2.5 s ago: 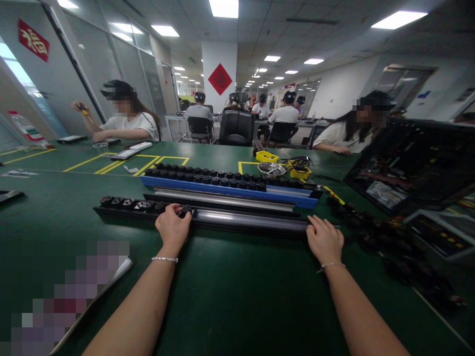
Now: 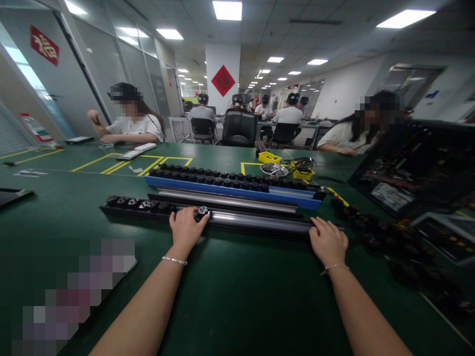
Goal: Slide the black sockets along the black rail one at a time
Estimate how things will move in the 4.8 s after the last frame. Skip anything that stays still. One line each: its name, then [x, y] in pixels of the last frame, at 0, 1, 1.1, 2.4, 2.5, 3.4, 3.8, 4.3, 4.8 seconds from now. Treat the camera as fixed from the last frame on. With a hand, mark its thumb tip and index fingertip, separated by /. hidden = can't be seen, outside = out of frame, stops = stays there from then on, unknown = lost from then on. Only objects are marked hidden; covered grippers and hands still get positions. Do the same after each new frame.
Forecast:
black socket module: [203, 213] [210, 213] [212, 213] [219, 214] [219, 215] [220, 215] [221, 215] [223, 215] [225, 215]
left hand: [206, 215]/[198, 210] [209, 216]/[206, 214] [209, 216]/[207, 214] [214, 219]/[212, 214] [213, 219]/[213, 214] [215, 220]/[214, 214] [216, 221]/[215, 216] [218, 223]/[218, 217] [218, 224]/[221, 217]

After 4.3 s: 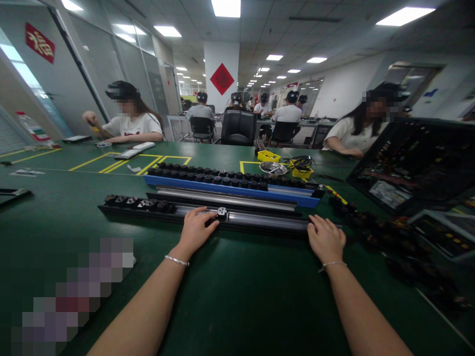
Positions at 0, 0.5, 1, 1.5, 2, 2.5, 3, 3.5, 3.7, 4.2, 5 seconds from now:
black socket module: [222, 214] [224, 214] [226, 214] [227, 214] [228, 215] [230, 215] [230, 214] [232, 215] [233, 216] [237, 216] [238, 215]
right hand: [311, 224]/[309, 217] [312, 225]/[309, 217] [311, 224]/[309, 217] [310, 224]/[308, 217] [277, 227]/[273, 216] [245, 232]/[236, 219] [245, 233]/[235, 221] [246, 233]/[237, 221] [247, 233]/[237, 221] [249, 232]/[241, 221] [250, 232]/[242, 222]

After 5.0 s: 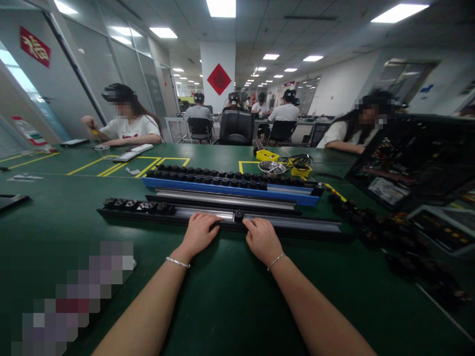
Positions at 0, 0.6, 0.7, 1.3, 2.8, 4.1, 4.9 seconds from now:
black socket module: [238, 216] [241, 216] [241, 216] [244, 216] [250, 216] stops
right hand: [251, 232]/[242, 222] [250, 231]/[244, 222] [250, 231]/[244, 223] [248, 227]/[246, 224] [248, 217]/[250, 214] stops

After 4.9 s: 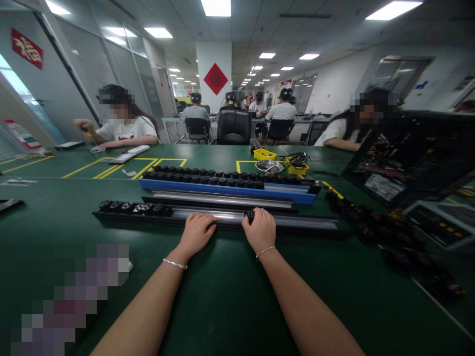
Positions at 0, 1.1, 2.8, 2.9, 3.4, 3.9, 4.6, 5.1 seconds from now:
black socket module: [250, 215] [257, 215] stops
right hand: [248, 217]/[251, 214] [254, 217]/[257, 213] stops

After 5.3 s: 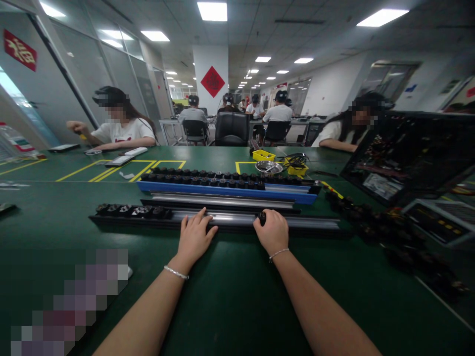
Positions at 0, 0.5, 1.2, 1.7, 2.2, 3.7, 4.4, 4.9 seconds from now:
black socket module: [262, 218] [267, 218] [269, 216] [269, 217] [274, 216] [278, 218] [280, 217] [282, 217]
right hand: [260, 219]/[261, 214] [264, 218]/[265, 214] [265, 217]/[267, 212] [267, 217]/[268, 211] [271, 217]/[273, 211] [275, 218]/[276, 211] [278, 218]/[279, 211] [279, 219]/[280, 211]

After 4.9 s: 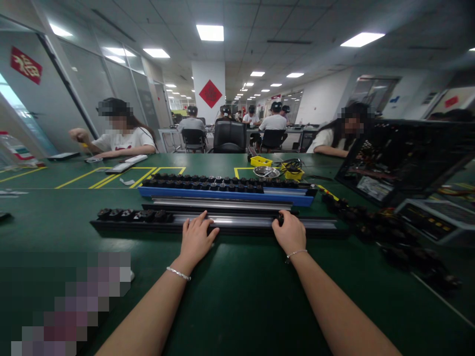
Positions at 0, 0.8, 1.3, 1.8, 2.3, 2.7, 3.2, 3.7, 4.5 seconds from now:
black socket module: [281, 219] [284, 218] [286, 219] [289, 219] [291, 219] [291, 219] [295, 219] [296, 219] [302, 220]
right hand: [278, 220]/[279, 213] [282, 220]/[283, 213] [284, 220]/[285, 213] [287, 220]/[288, 212] [289, 220]/[289, 212] [290, 220]/[290, 212] [291, 220]/[293, 213] [293, 220]/[294, 213] [298, 221]/[299, 213]

